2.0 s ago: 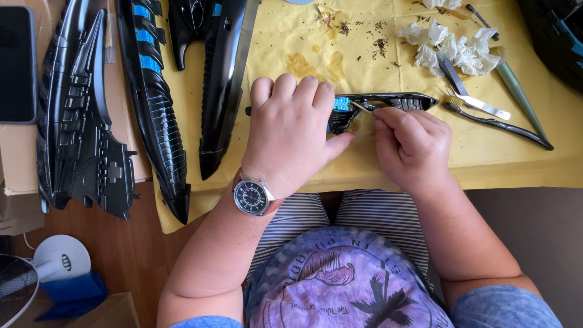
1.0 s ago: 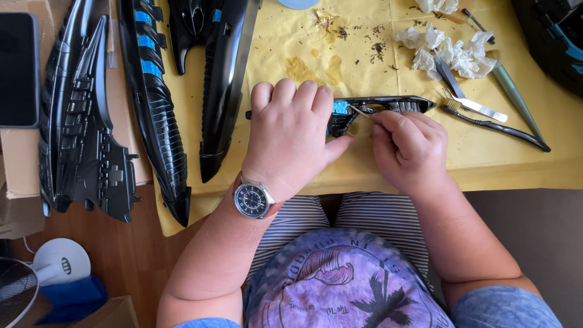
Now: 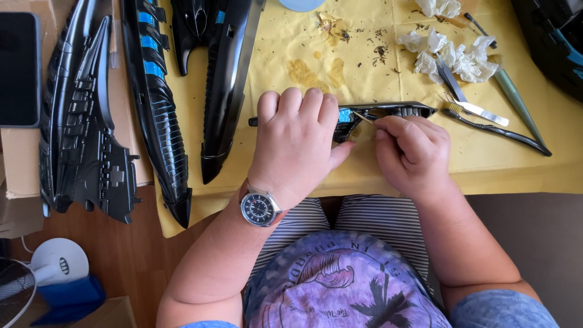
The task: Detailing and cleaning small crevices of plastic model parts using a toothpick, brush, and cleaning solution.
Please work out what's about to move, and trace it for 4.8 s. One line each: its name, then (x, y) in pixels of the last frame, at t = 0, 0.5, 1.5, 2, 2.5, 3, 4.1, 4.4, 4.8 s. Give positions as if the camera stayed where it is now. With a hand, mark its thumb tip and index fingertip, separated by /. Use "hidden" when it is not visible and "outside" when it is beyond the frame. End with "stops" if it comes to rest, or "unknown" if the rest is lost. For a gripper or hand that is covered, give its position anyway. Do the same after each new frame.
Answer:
left hand: (352, 144)/(324, 114) (353, 143)/(325, 111) (353, 144)/(324, 112) (352, 144)/(324, 113) (351, 145)/(323, 114) (351, 145)/(324, 114) (354, 123)/(330, 107) (348, 122)/(331, 107) (354, 124)/(331, 105)

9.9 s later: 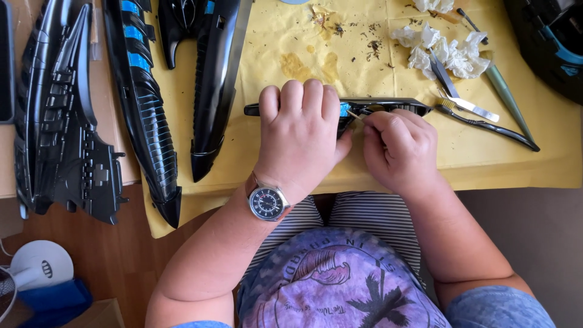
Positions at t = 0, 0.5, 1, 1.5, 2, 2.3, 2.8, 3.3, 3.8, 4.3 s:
slim black model part with blue patch: (341, 109) (341, 110) (340, 107) (328, 104) (329, 96) (332, 97) (341, 105) stops
wooden toothpick: (360, 119) (362, 115) (362, 118) outside outside outside (384, 115) (364, 120) stops
left hand: (344, 125)/(324, 104) (344, 126)/(323, 105) (349, 123)/(320, 105) (337, 120)/(319, 86) (334, 120)/(327, 54) (338, 126)/(322, 79) (358, 126)/(328, 89) (355, 123)/(331, 87) (356, 118)/(330, 86) (359, 116)/(331, 87)
right hand: (375, 123)/(371, 124) (377, 122)/(372, 123) (376, 124)/(371, 124) outside outside outside (406, 123)/(399, 121) (384, 128)/(379, 129) (382, 128)/(375, 128) (380, 126)/(376, 126)

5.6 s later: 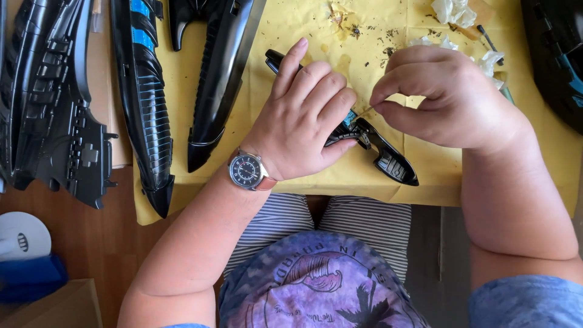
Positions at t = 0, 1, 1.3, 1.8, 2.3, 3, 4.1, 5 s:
wooden toothpick: (366, 111) (366, 113) (366, 114) (372, 104) (376, 95) (380, 97) (378, 102) (379, 102)
left hand: (358, 141)/(348, 100) (359, 142)/(349, 101) (366, 134)/(354, 107) (359, 115)/(350, 113) (360, 146)/(349, 106) (361, 146)/(370, 68) stops
right hand: (375, 99)/(374, 99) (378, 98)/(373, 101) (375, 97)/(383, 107) (366, 111)/(372, 90) (380, 85)/(373, 97) (381, 91)/(373, 102) (379, 94)/(373, 103) (379, 97)/(371, 104)

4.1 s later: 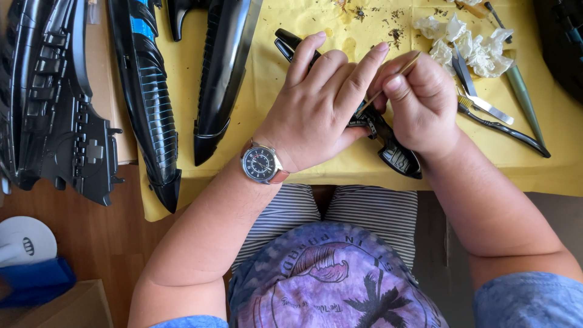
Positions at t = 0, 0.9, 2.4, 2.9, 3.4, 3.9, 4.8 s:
wooden toothpick: (388, 85) (389, 84) (399, 89) (395, 89) (396, 90) (401, 85) (401, 88)
right hand: (389, 75)/(382, 86) (390, 78)/(380, 87) (403, 86)/(398, 89) (399, 85)/(394, 88) (398, 85)/(394, 90) (403, 81)/(397, 87) (403, 83)/(398, 89)

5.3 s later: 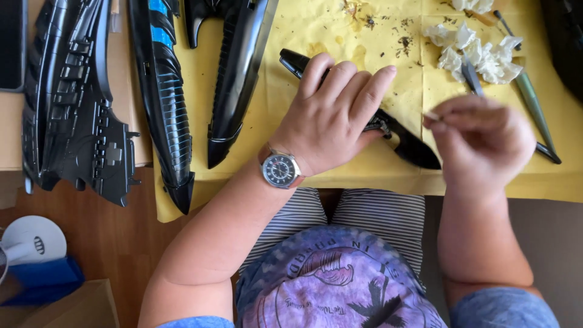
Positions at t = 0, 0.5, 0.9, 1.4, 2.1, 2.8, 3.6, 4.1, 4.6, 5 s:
slim black model part with blue patch: (362, 111) (372, 105) (378, 104) (379, 107) (379, 104) (386, 108) stops
wooden toothpick: (433, 117) (394, 119) (390, 112) (389, 136) (390, 121) stops
left hand: (383, 128)/(392, 69) (397, 128)/(371, 80) (362, 110)/(365, 94) (378, 131)/(359, 114) (380, 135)/(363, 96) (378, 128)/(372, 97) (383, 130)/(375, 96) (381, 127)/(376, 98) (381, 126)/(376, 97) (377, 129)/(375, 98)
right hand: (429, 117)/(443, 131) (409, 123)/(405, 128) (403, 120)/(403, 121) (403, 131)/(403, 132) (404, 126)/(404, 129) (404, 128)/(402, 133) stops

